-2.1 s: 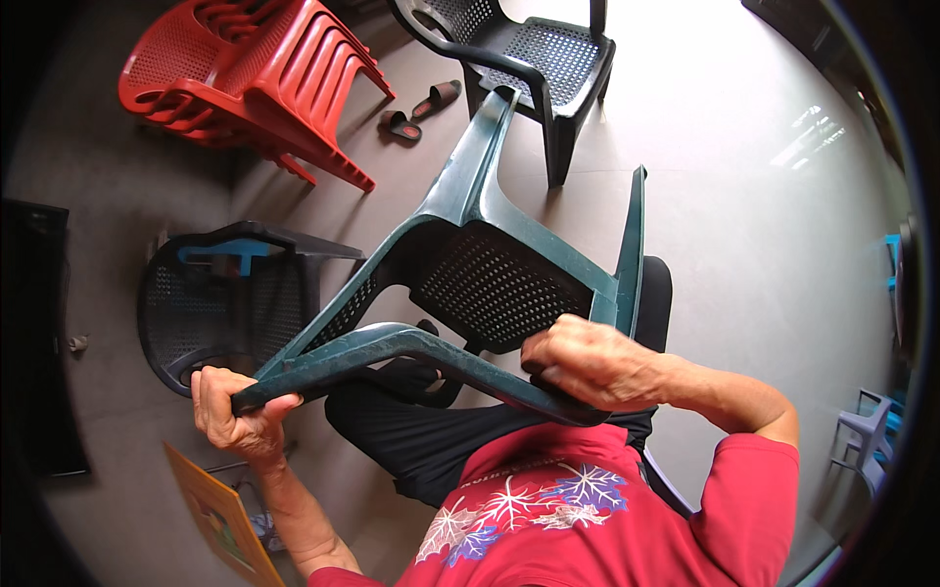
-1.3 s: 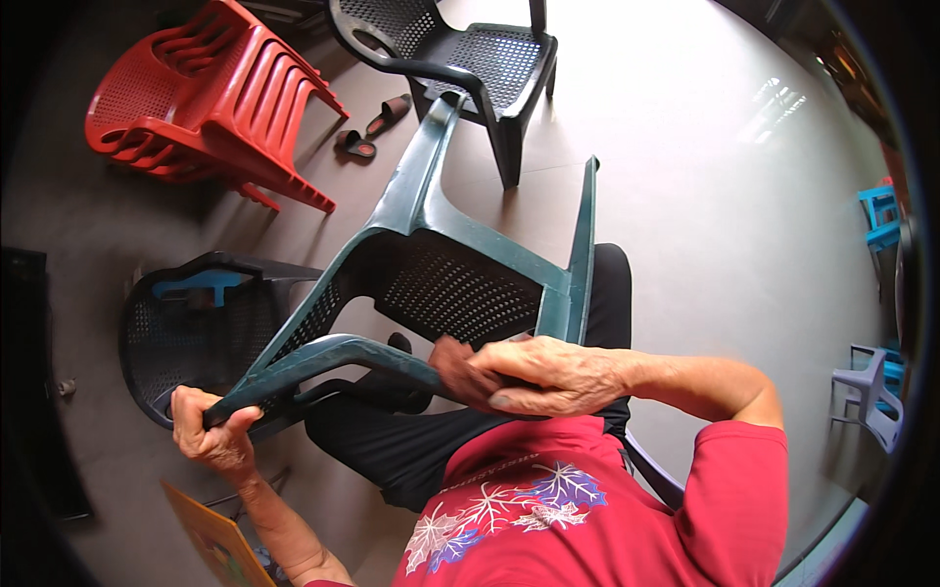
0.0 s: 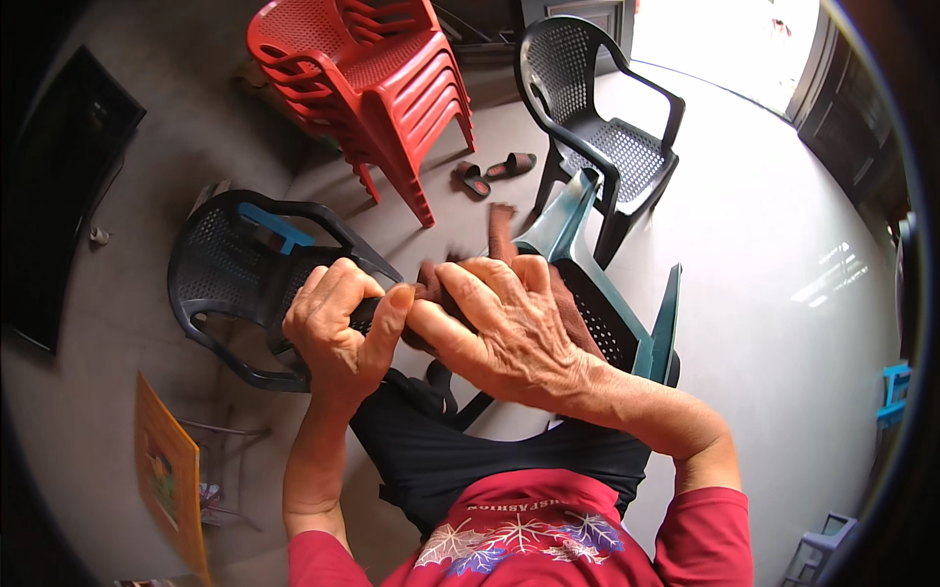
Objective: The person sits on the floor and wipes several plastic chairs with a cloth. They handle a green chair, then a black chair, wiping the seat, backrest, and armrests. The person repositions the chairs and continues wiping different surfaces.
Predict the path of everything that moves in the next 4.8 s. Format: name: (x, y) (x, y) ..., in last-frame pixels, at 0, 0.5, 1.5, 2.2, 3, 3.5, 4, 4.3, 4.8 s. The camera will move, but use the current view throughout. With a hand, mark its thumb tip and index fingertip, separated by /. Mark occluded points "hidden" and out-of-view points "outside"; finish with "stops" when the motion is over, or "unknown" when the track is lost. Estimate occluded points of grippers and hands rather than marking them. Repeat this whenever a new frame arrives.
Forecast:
dark green plastic chair: (566, 271) (478, 310) (512, 287) (533, 300) (553, 278) (575, 241) (527, 236) (515, 247) (497, 254)
brown cloth: (441, 286) (587, 243) (648, 244) (583, 160) (650, 216) (638, 127) (583, 98) (447, 129) (440, 162)
left hand: (410, 286)/(369, 309) (365, 379)/(365, 334) (291, 369)/(284, 358) (318, 357)/(313, 349) (465, 246)/(458, 234) (522, 250)/(505, 179) (454, 302)/(454, 321) (430, 320)/(435, 338) (417, 339)/(422, 355)
right hand: (445, 337)/(427, 302) (586, 253)/(577, 225) (558, 160)/(560, 145) (569, 152)/(577, 160) (664, 141)/(653, 135) (523, 109)/(552, 107) (478, 71)/(507, 82) (404, 175)/(413, 145) (414, 194)/(427, 156)

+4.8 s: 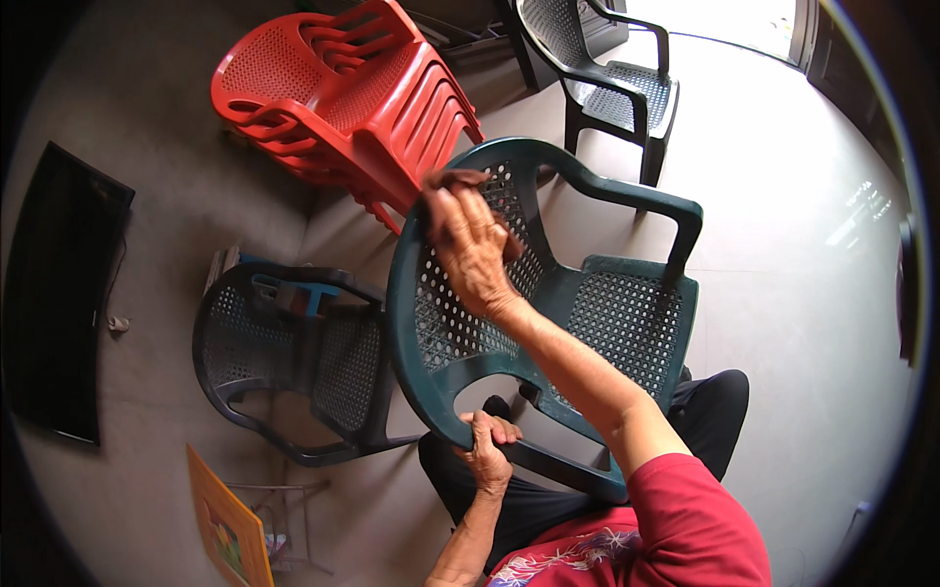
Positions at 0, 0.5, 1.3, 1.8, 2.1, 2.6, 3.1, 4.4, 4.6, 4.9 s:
dark green plastic chair: (551, 293) (541, 275) (560, 297) (546, 305) (553, 306) (561, 324) (560, 331) (576, 376) (589, 392) (641, 396)
brown cloth: (463, 198) (572, 285) (495, 263) (577, 295) (578, 352) (422, 305) (515, 414) (706, 351) (718, 318) (767, 233)
left hand: (478, 412)/(487, 425) (480, 392)/(493, 404) (463, 396)/(482, 388) (468, 404)/(487, 394) (467, 396)/(487, 390) (392, 394)/(437, 338) (436, 357)/(459, 340) (486, 432)/(412, 417) (518, 440)/(470, 412) (537, 387)/(499, 385)
right hand: (439, 243)/(445, 196) (542, 288)/(562, 277) (489, 292)/(490, 257) (564, 306)/(561, 281) (574, 386)/(558, 373) (435, 341)/(430, 290) (524, 438)/(516, 408) (691, 380)/(688, 345) (712, 350)/(702, 312) (761, 241)/(762, 216)

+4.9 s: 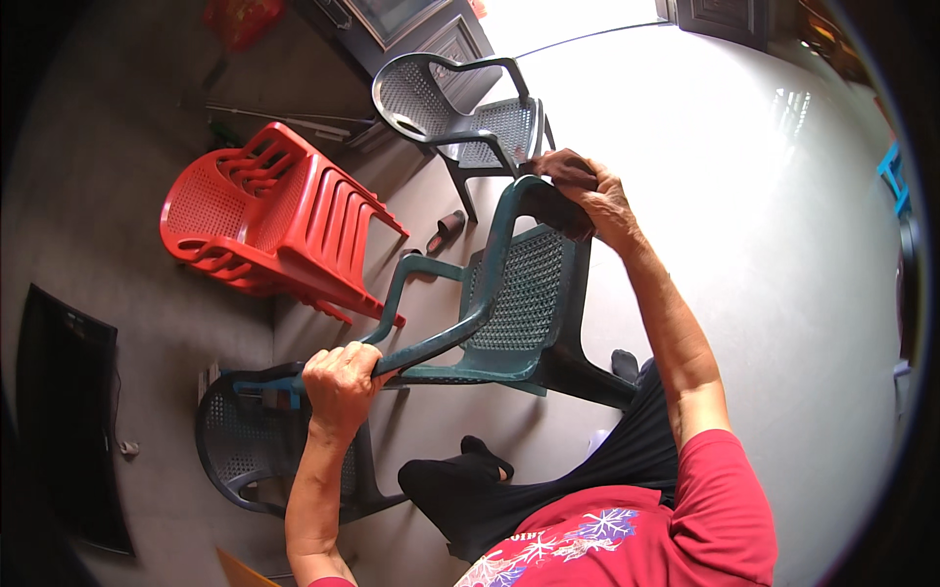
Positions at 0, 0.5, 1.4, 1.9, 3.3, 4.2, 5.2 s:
dark green plastic chair: (492, 345) (512, 332) (513, 331) (520, 339) (508, 331) (515, 324) (494, 320)
brown cloth: (566, 173) (548, 198) (558, 316) (557, 236) (459, 269) (543, 358) (582, 321)
left hand: (402, 362)/(371, 366) (403, 373)/(372, 378) (373, 354)/(338, 369) (376, 359)/(342, 371) (372, 360)/(329, 376) (359, 320)/(319, 340) (325, 347)/(304, 366)
right hand: (558, 183)/(558, 164) (513, 228)/(523, 193) (530, 348)/(534, 326) (543, 263)/(553, 238) (432, 311)/(430, 289) (526, 367)/(516, 361) (560, 335)/(567, 326)

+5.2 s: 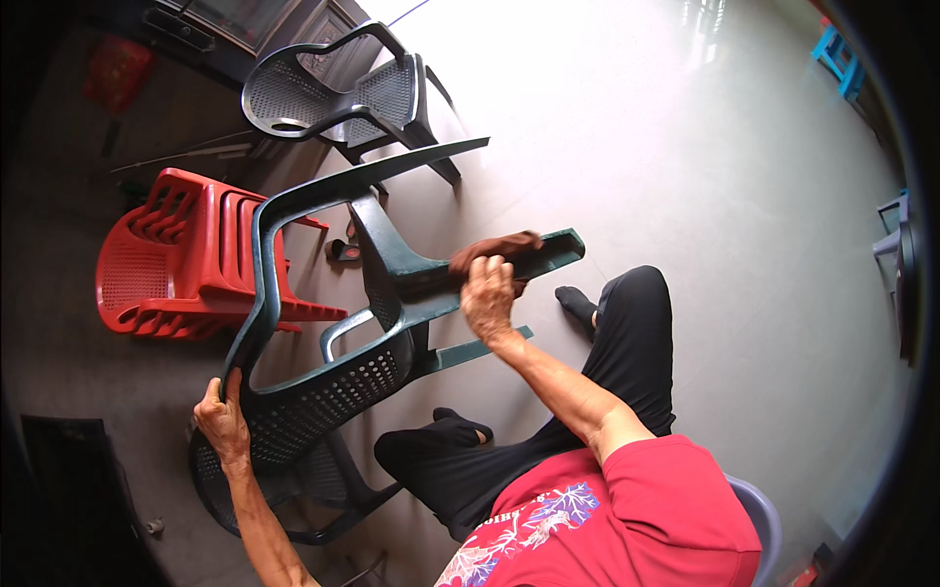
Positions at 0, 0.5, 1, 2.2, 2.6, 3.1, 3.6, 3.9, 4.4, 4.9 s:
dark green plastic chair: (389, 286) (405, 299) (416, 319) (425, 313) (425, 326) (436, 298) (420, 269) (408, 300) (366, 327) (383, 262)
brown cloth: (492, 255) (481, 264) (522, 179) (456, 172) (293, 232) (334, 232) (400, 331) (509, 244) (480, 274) (520, 272)
left hand: (235, 371)/(226, 394) (270, 413)/(260, 433) (308, 451)/(300, 464) (320, 454)/(308, 465) (323, 446)/(311, 457) (329, 428)/(314, 441) (356, 399)/(318, 410) (327, 369)/(290, 371) (334, 383)/(323, 393) (351, 308)/(351, 308)
right hand: (473, 278)/(476, 266) (480, 232)/(485, 229) (535, 154)/(525, 160) (458, 174)/(449, 181) (315, 253)/(302, 243) (334, 293)/(327, 268) (373, 352)/(405, 295) (483, 239)/(515, 197) (518, 308)/(500, 248) (517, 273)/(531, 267)

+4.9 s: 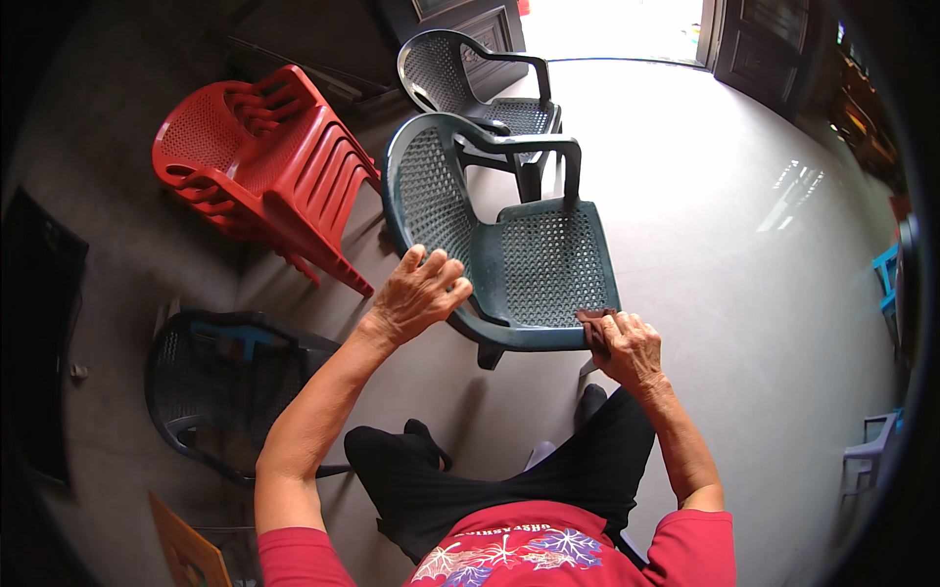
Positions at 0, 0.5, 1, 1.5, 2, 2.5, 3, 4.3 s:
dark green plastic chair: (496, 264) (531, 237) (587, 203) (588, 214) stops
black plastic chair: (242, 393) (242, 393) (242, 393) (261, 389) (269, 382) (311, 391) (320, 416) (306, 415)
brown cloth: (596, 329) (606, 297) (650, 240) (655, 341) (572, 341) (501, 370) (398, 459) (239, 326)
left hand: (451, 287)/(453, 287) (494, 233)/(513, 215) (336, 374)/(313, 355) (276, 461)/(273, 470) (304, 431)/(302, 435) (398, 411)/(394, 415) (272, 484)/(273, 481) (291, 468)/(294, 474)
right hand: (594, 328)/(606, 328) (603, 310)/(612, 292) (645, 247)/(646, 228) (669, 326)/(662, 308) (580, 324)/(574, 308) (499, 361)/(496, 342) (409, 458)/(394, 446) (231, 341)/(236, 318)

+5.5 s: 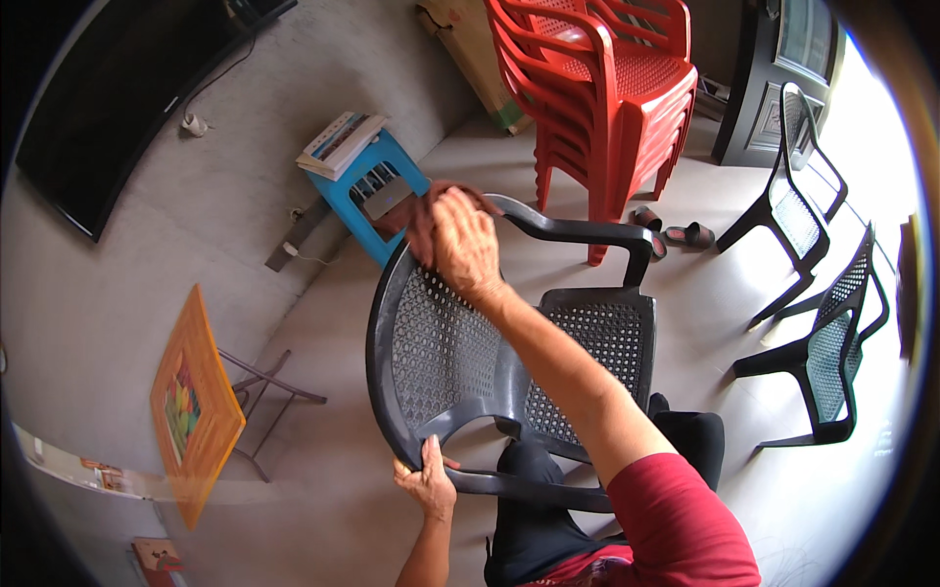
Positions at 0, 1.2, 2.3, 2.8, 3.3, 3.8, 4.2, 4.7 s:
black plastic chair: (511, 374) (517, 350) (521, 348) (524, 350) (521, 351) (519, 353) (522, 357) (519, 346)
brown cloth: (441, 217) (512, 210) (539, 335) (560, 320) (508, 343) (490, 376) (371, 401) (457, 227)
left hand: (431, 437)/(422, 441) (418, 449)/(402, 445) (412, 447)/(395, 441) (413, 441)/(396, 439) (415, 442)/(402, 443) (411, 439)/(402, 435) (398, 455)/(394, 427) (404, 449)/(415, 444)
right hand: (439, 232)/(441, 204) (503, 219)/(510, 209) (528, 369)/(522, 350) (554, 353)/(545, 338) (498, 379)/(504, 357) (473, 414)/(476, 396) (384, 461)/(368, 435) (446, 278)/(464, 244)

